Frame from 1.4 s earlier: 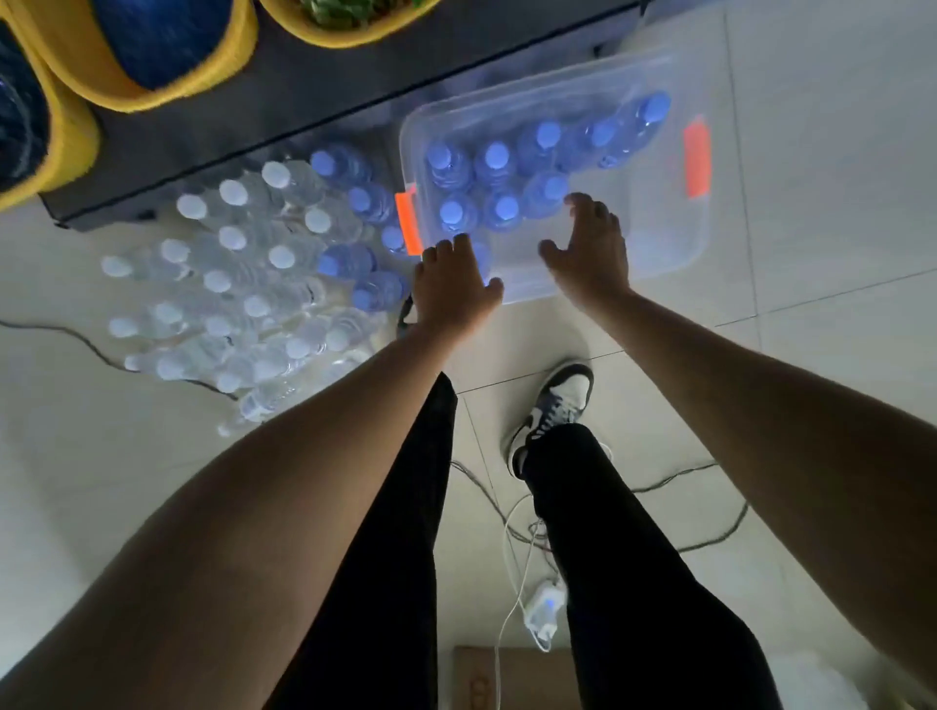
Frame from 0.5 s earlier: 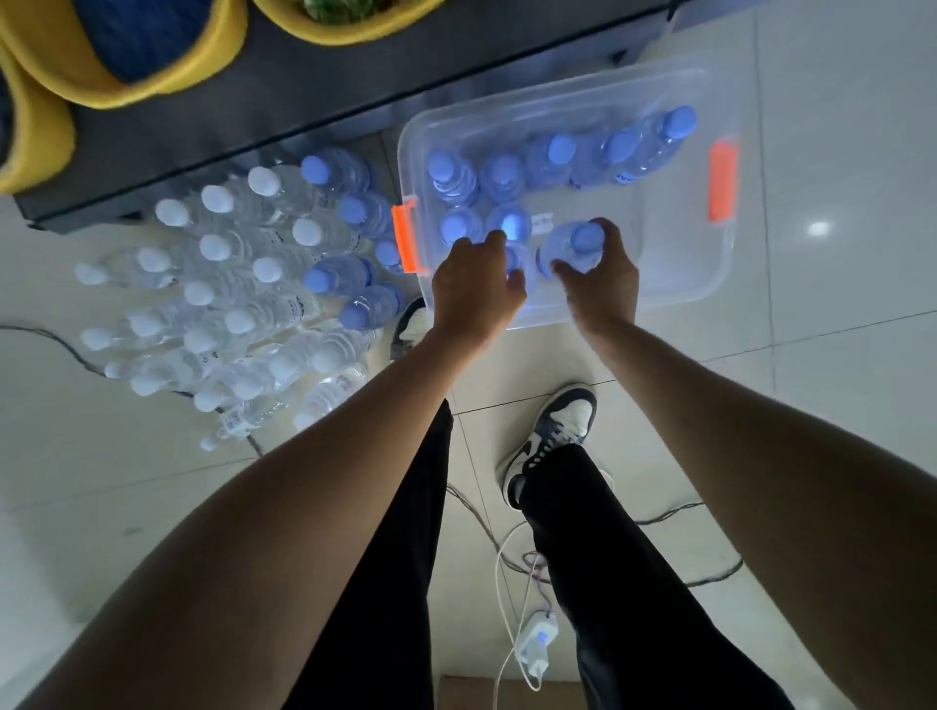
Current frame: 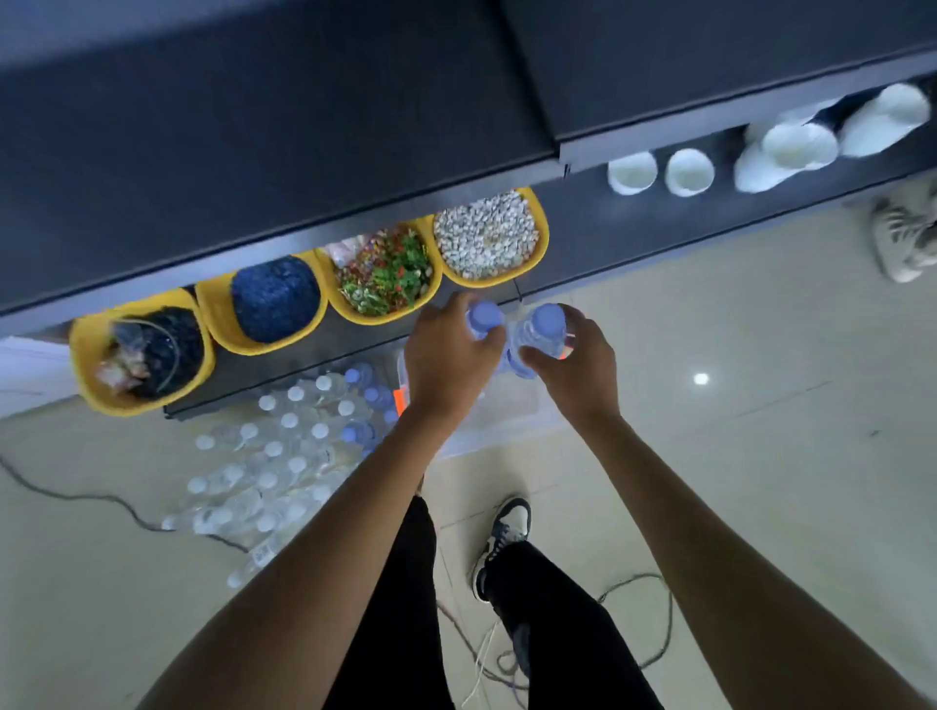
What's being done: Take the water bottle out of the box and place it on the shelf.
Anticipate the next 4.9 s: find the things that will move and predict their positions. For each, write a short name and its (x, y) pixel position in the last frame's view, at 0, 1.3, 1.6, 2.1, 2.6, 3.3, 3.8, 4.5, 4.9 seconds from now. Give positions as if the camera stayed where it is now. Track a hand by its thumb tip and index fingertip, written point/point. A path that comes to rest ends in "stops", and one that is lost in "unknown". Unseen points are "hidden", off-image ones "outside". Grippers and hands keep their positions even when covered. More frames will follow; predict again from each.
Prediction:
blue-capped water bottle: (488, 324) hidden outside outside outside outside outside outside outside
blue-capped water bottle: (536, 337) outside outside outside outside outside outside outside outside

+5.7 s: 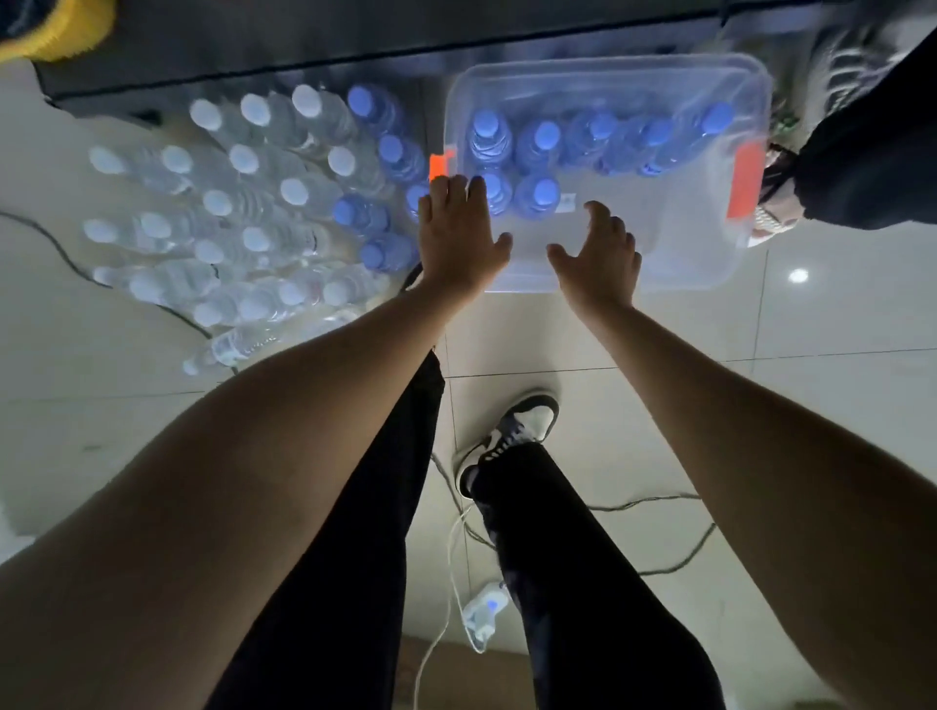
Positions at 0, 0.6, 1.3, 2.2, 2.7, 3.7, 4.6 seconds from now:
left hand: (504, 229)/(474, 187) (499, 207)/(482, 180) unknown
right hand: (551, 243)/(587, 208) (523, 200)/(550, 177) unknown

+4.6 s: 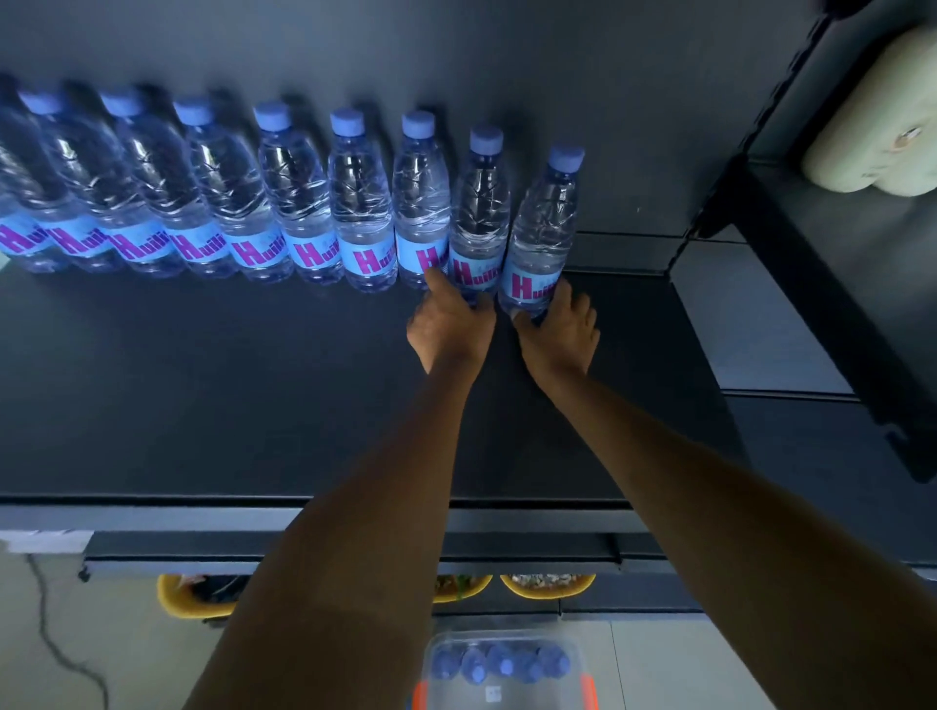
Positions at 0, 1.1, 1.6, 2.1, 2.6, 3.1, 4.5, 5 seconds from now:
blue-capped water bottle: (540, 234) (541, 211) (544, 212) (542, 193) stops
blue-capped water bottle: (526, 665) (526, 665) (526, 665) (526, 665) (526, 665) (526, 665) (540, 697) outside
blue-capped water bottle: (553, 662) (553, 662) (553, 662) (553, 662) (553, 662) (553, 662) outside outside
left hand: (478, 289)/(437, 277) (485, 270)/(456, 280) (502, 274)/(457, 284) (534, 430)/(524, 395) outside outside (545, 705)/(538, 689) outside
right hand: (518, 307)/(556, 283) (504, 277)/(549, 259) (509, 293)/(558, 267) (557, 433)/(579, 399) outside outside outside outside

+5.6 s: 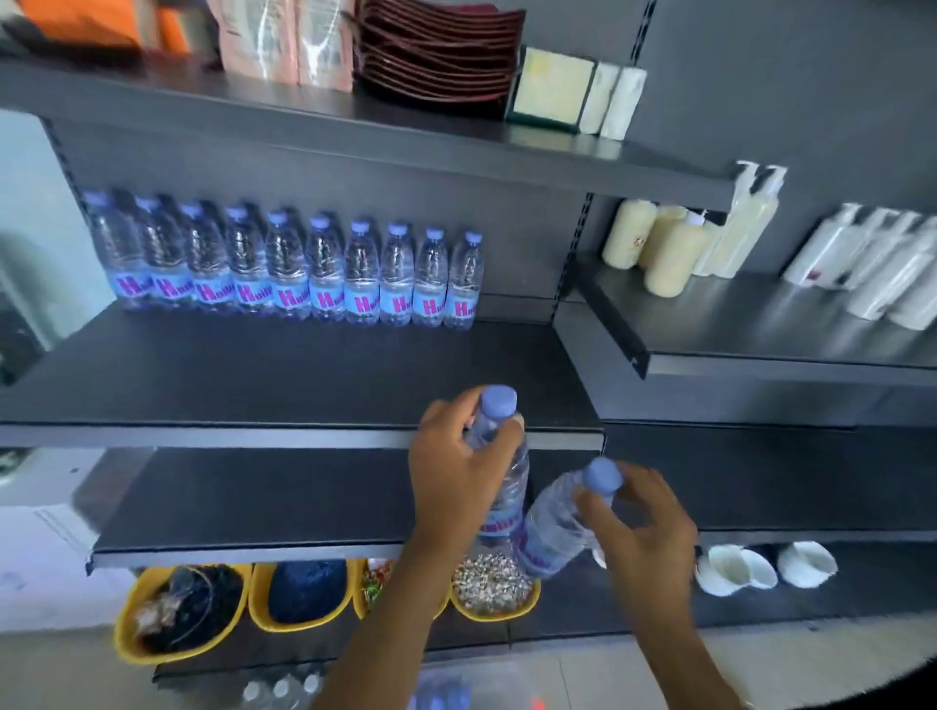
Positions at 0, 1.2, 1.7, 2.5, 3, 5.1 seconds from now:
blue-capped water bottle: (501, 468) (502, 300) (500, 289) stops
blue-capped water bottle: (564, 520) (531, 307) (522, 291) (523, 288) (527, 283) hidden
left hand: (508, 412)/(500, 394) (509, 269)/(499, 263) (506, 256)/(499, 250) (501, 284)/(488, 289) (476, 306)/(470, 312) (406, 708)/(399, 697)
right hand: (577, 486)/(592, 461) (550, 278)/(540, 254) (541, 269)/(529, 244) (520, 277)/(536, 260) (520, 303)/(553, 288) (422, 709)/(430, 701)

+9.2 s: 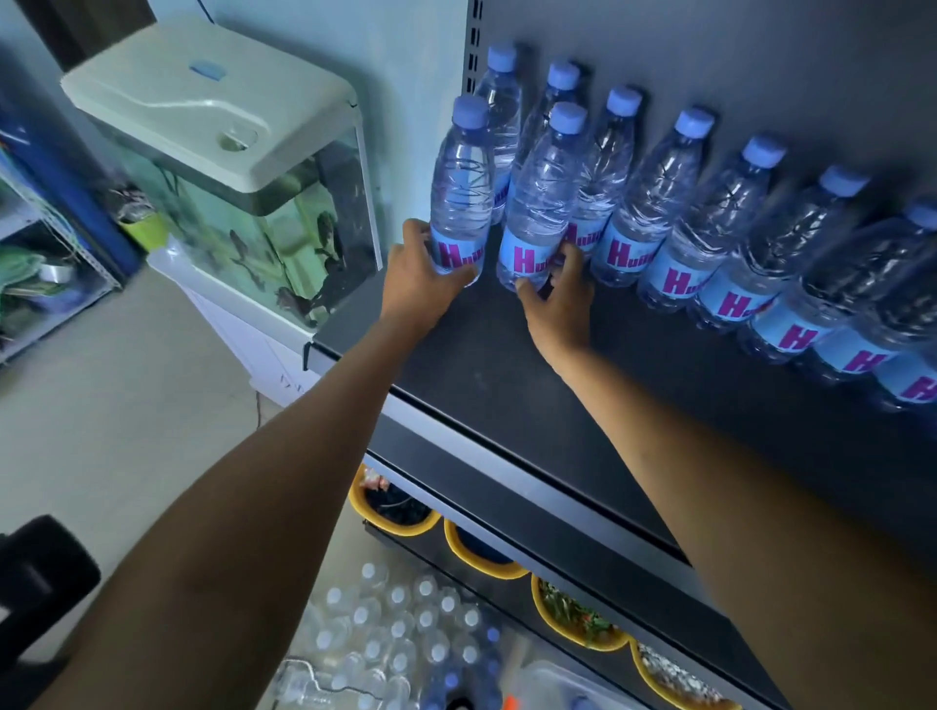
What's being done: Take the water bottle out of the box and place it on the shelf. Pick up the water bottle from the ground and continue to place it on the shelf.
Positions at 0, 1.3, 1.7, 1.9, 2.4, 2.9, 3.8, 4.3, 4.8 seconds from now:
left hand: (477, 268)/(435, 238) (484, 273)/(437, 236) (451, 345)/(404, 325) (484, 515)/(440, 494) outside outside/(545, 698) outside outside outside
right hand: (523, 282)/(554, 250) (523, 299)/(557, 289) (577, 475)/(592, 446) (634, 665)/(644, 639) outside outside outside outside unknown

